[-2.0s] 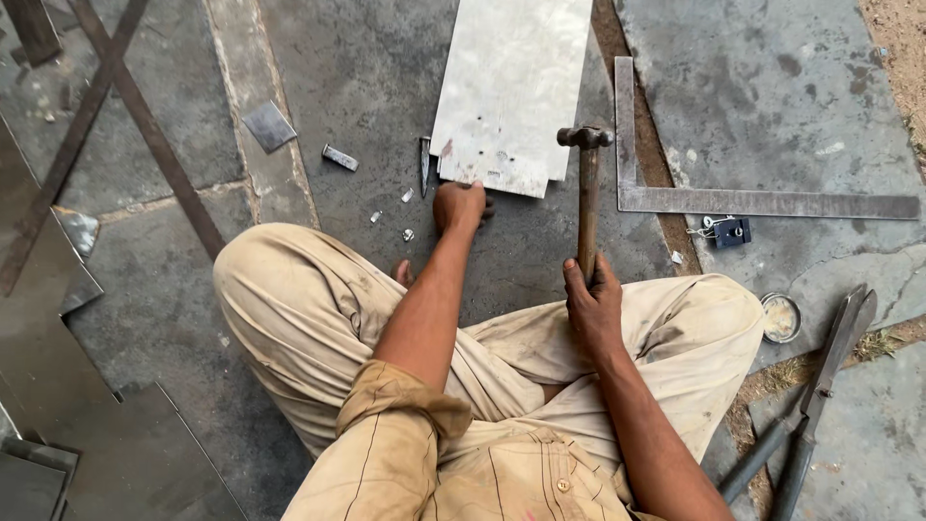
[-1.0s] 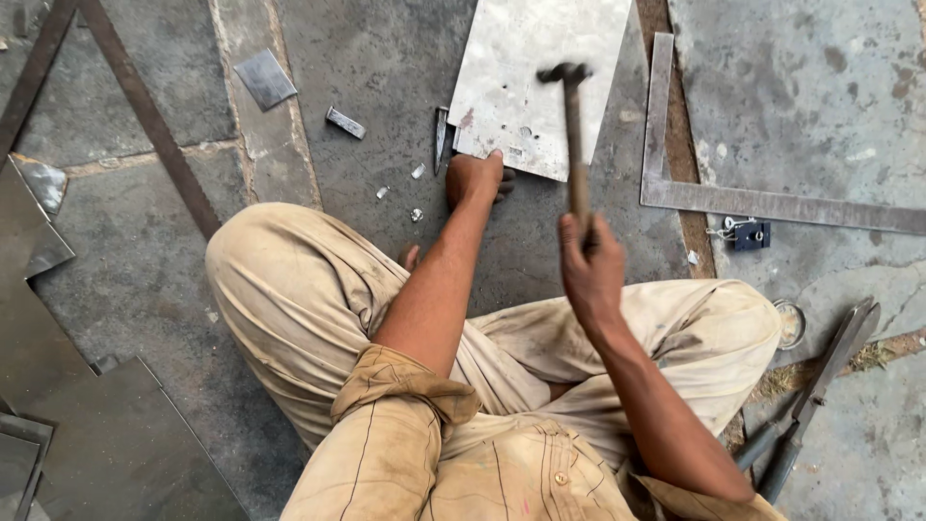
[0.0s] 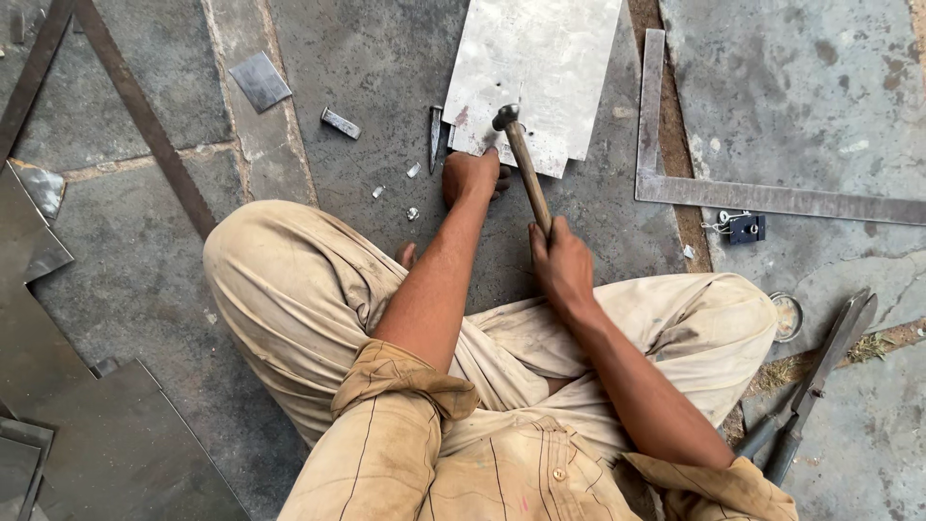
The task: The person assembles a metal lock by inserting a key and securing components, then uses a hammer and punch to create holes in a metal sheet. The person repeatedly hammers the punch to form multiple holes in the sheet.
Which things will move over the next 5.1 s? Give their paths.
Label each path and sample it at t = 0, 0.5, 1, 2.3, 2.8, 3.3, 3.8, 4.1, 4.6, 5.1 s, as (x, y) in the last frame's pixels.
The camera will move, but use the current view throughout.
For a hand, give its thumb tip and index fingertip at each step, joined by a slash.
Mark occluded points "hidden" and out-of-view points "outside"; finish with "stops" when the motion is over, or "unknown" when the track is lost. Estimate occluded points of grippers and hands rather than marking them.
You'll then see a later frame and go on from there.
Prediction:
ball-peen hammer with wooden handle: (525, 166) (570, 156) (766, 185) (837, 287) (580, 162) (563, 173) (574, 181) (559, 170) (536, 168) (554, 175)
left hand: (495, 148)/(501, 170) (496, 146)/(502, 169) (513, 152)/(502, 175) (514, 155)/(506, 178) (512, 152)/(498, 174) (497, 145)/(500, 173) (485, 135)/(492, 166) (486, 137)/(495, 161) (482, 133)/(494, 157) (472, 121)/(494, 162)
right hand: (537, 221)/(551, 233) (559, 220)/(563, 238) (639, 241)/(638, 238) (678, 249)/(665, 248) (568, 230)/(583, 244) (560, 230)/(576, 249) (560, 242)/(573, 257) (552, 240)/(568, 258) (541, 237)/(558, 254) (551, 240)/(566, 256)

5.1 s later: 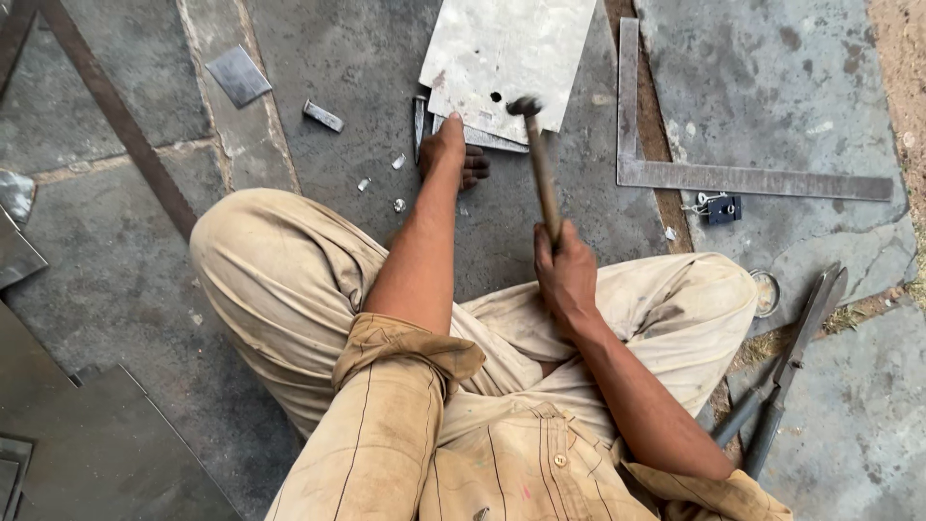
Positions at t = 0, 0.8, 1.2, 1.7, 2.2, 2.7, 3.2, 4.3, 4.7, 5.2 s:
ball-peen hammer with wooden handle: (540, 162) (532, 157) (502, 156) (499, 146) (597, 136) (525, 154) (530, 155) (517, 168) (522, 155) (590, 156)
notched silver metal sheet: (509, 49) (514, 33) (514, 45) (514, 44) (499, 38) (505, 29) (504, 31) (502, 37) (503, 36) (519, 44)
left hand: (455, 112)/(478, 152) (435, 102)/(422, 103) (433, 111)/(425, 113) (438, 106)/(428, 117) (447, 109)/(391, 85) (450, 114)/(399, 85) (448, 113)/(399, 84) (447, 112)/(401, 85) (448, 112)/(400, 86) (469, 146)/(408, 115)
right hand: (539, 226)/(554, 241) (529, 221)/(547, 235) (513, 217)/(532, 229) (504, 210)/(524, 224) (561, 213)/(571, 232) (527, 215)/(542, 227) (534, 221)/(551, 237) (528, 221)/(543, 237) (524, 220)/(542, 235) (556, 205)/(564, 221)

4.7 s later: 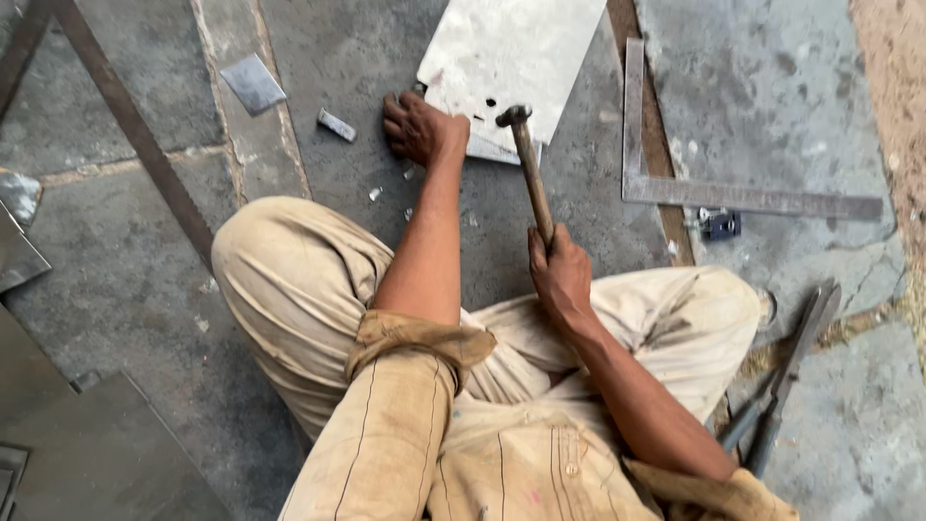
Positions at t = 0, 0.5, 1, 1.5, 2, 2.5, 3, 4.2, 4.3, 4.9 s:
ball-peen hammer with wooden handle: (530, 169) (596, 171) (617, 114) (617, 104) (623, 105) (679, 223) (670, 264) (614, 256) (608, 253) (584, 228)
left hand: (456, 125)/(410, 99) (476, 159)/(418, 127) (475, 157)/(412, 136) (478, 154)/(410, 136) (480, 152)/(412, 135) (567, 248)/(579, 239) (573, 282)/(576, 277) (475, 299)/(473, 293) (492, 298)/(497, 290) (530, 239)/(531, 228)
right hand: (530, 232)/(547, 247) (562, 218)/(569, 234) (555, 146)/(575, 149) (557, 139)/(575, 139) (560, 139)/(576, 140) (613, 280)/(624, 288) (606, 332)/(610, 337) (572, 332)/(578, 339) (569, 328)/(574, 330) (548, 303)/(556, 285)

